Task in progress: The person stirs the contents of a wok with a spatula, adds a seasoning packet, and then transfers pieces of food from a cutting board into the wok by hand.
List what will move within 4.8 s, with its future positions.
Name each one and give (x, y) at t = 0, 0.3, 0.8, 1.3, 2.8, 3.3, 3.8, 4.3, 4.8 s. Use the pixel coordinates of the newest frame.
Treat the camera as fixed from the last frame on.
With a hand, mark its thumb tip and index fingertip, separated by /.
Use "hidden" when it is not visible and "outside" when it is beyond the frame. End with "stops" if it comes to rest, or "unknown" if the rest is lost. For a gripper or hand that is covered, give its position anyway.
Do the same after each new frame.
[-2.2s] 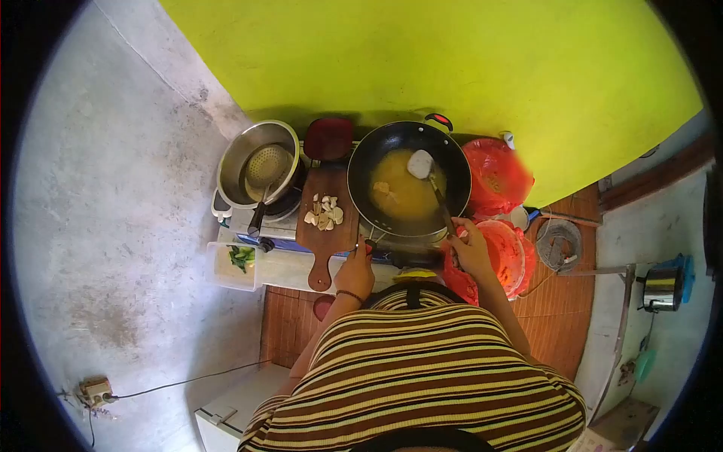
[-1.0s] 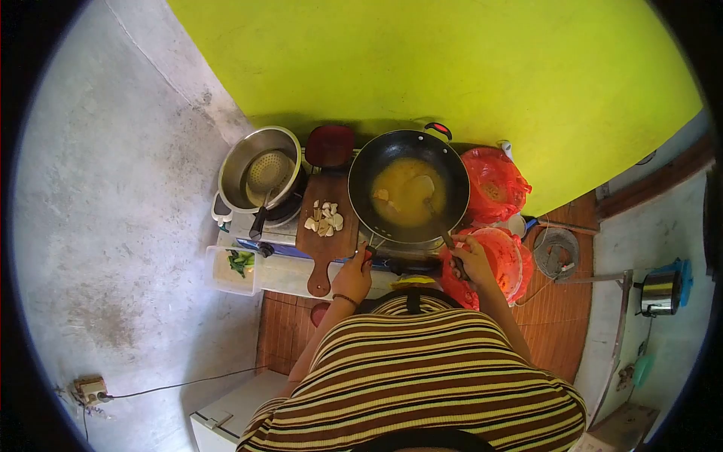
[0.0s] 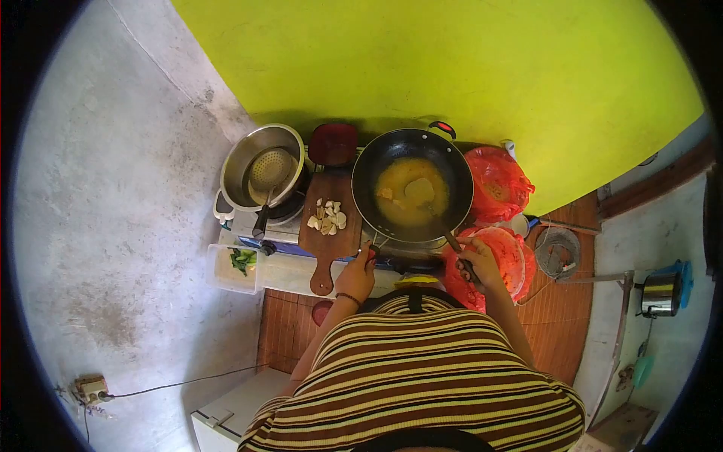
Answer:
metal spatula with dark handle: (439, 224) (436, 222) (440, 228) (429, 206) (438, 224) (447, 220) (430, 213) (437, 221) (440, 198)
right hand: (460, 253)/(458, 241) (462, 260)/(459, 244) (461, 255)/(458, 242) (447, 245)/(447, 228) (459, 253)/(455, 240) (460, 254)/(460, 239) (454, 252)/(450, 236) (456, 244)/(453, 233) (450, 232)/(452, 218)

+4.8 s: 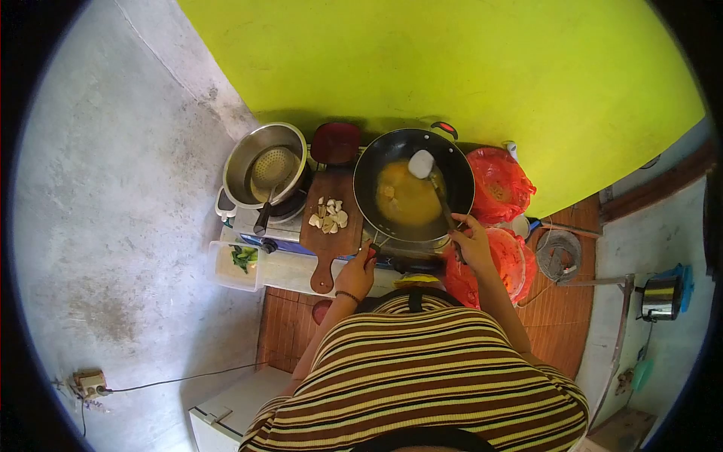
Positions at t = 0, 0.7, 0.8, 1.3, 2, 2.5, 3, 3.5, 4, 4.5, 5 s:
metal spatula with dark handle: (441, 198) (423, 205) (423, 205) (450, 209) (441, 218) (442, 229) (439, 218) (442, 226) (426, 210) (442, 196) (423, 209)
right hand: (450, 232)/(452, 217) (445, 227)/(441, 217) (446, 231)/(441, 220) (460, 242)/(460, 228) (466, 258)/(464, 241) (460, 253)/(458, 241) (459, 262)/(459, 243) (459, 251)/(457, 240) (444, 245)/(442, 229) (449, 229)/(453, 217) (445, 235)/(442, 226)

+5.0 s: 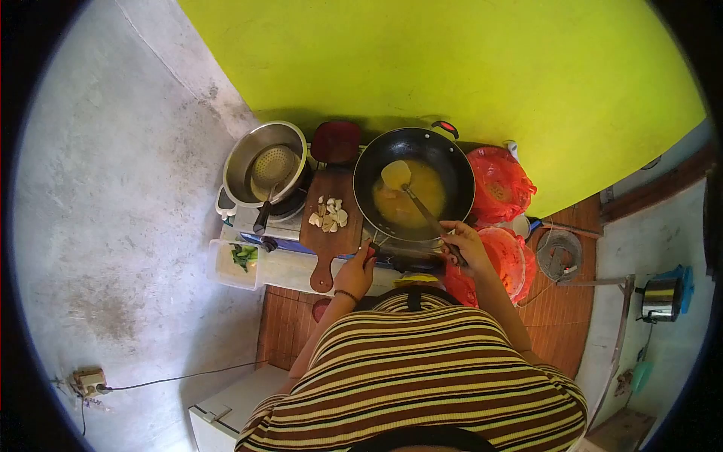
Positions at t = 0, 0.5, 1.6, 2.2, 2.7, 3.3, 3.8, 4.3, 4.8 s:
metal spatula with dark handle: (423, 208) (434, 216) (423, 209) (442, 205) (422, 212) (437, 216) (421, 214) (423, 211) (430, 199)
left hand: (373, 261)/(369, 240) (373, 260)/(369, 239) (373, 260)/(369, 239) (373, 260)/(368, 239) (374, 262)/(370, 242) (370, 259)/(367, 236) (370, 255)/(370, 257) (368, 258)/(366, 260) (367, 257)/(365, 262)
right hand: (444, 235)/(441, 225) (472, 264)/(465, 242) (447, 252)/(441, 232) (459, 250)/(458, 231) (437, 261)/(440, 243) (438, 273)/(444, 261) (436, 263)/(440, 240) (432, 263)/(435, 240) (436, 251)/(440, 229)

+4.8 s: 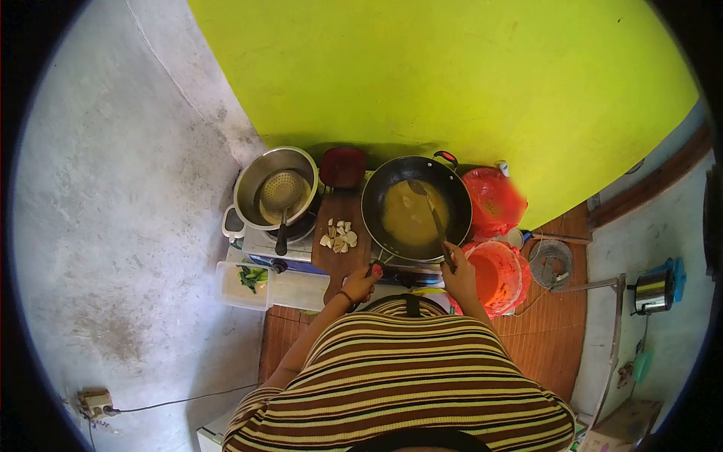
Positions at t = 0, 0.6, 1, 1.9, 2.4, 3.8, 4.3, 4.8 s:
metal spatula with dark handle: (436, 218) (425, 224) (429, 226) (423, 231) (448, 226) (438, 211) (452, 218) (458, 221)
right hand: (443, 265)/(447, 244) (435, 270)/(435, 249) (444, 269)/(442, 251) (444, 268)/(443, 252) (458, 249)/(457, 242) (447, 241)/(451, 231) (458, 254)/(463, 241) (462, 259)/(468, 245)

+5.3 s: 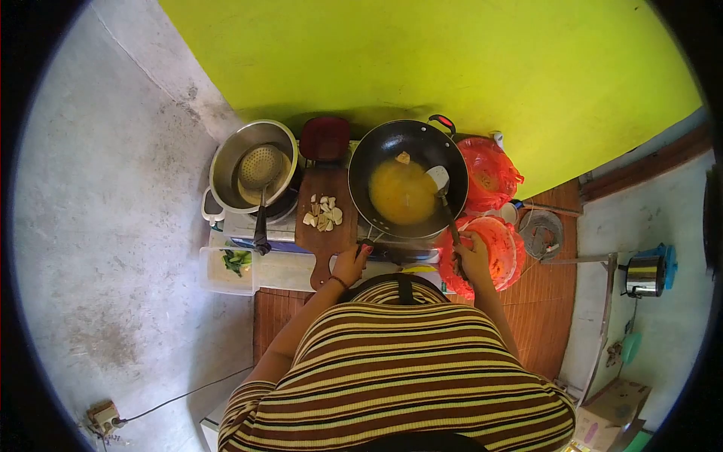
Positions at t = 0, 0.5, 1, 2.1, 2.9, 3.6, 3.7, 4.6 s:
metal spatula with dark handle: (448, 212) (433, 218) (436, 185) (427, 201) (436, 212) (440, 218) (436, 218) (445, 226)
right hand: (456, 246)/(458, 234) (449, 239)/(446, 233) (443, 215)/(447, 202) (442, 228)/(442, 218) (448, 226)/(445, 219) (451, 239)/(450, 231) (453, 240)/(450, 233) (461, 261)/(461, 248)

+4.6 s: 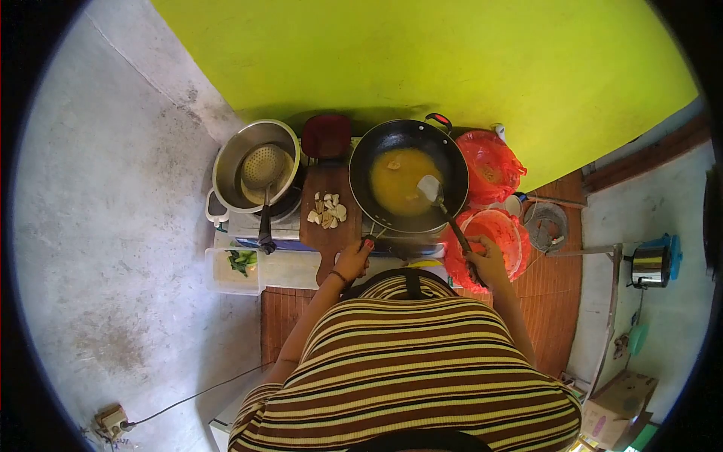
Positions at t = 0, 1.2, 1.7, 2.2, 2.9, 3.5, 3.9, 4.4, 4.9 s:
metal spatula with dark handle: (450, 219) (436, 223) (448, 191) (439, 195) (437, 189) (441, 206) (434, 190) (438, 204) (431, 190)
right hand: (466, 255)/(466, 242) (462, 259)/(459, 240) (457, 233)/(460, 217) (453, 227)/(454, 214) (460, 230)/(456, 209) (455, 227)/(452, 215) (454, 225)/(451, 209) (457, 231)/(453, 217) (450, 224)/(448, 207)

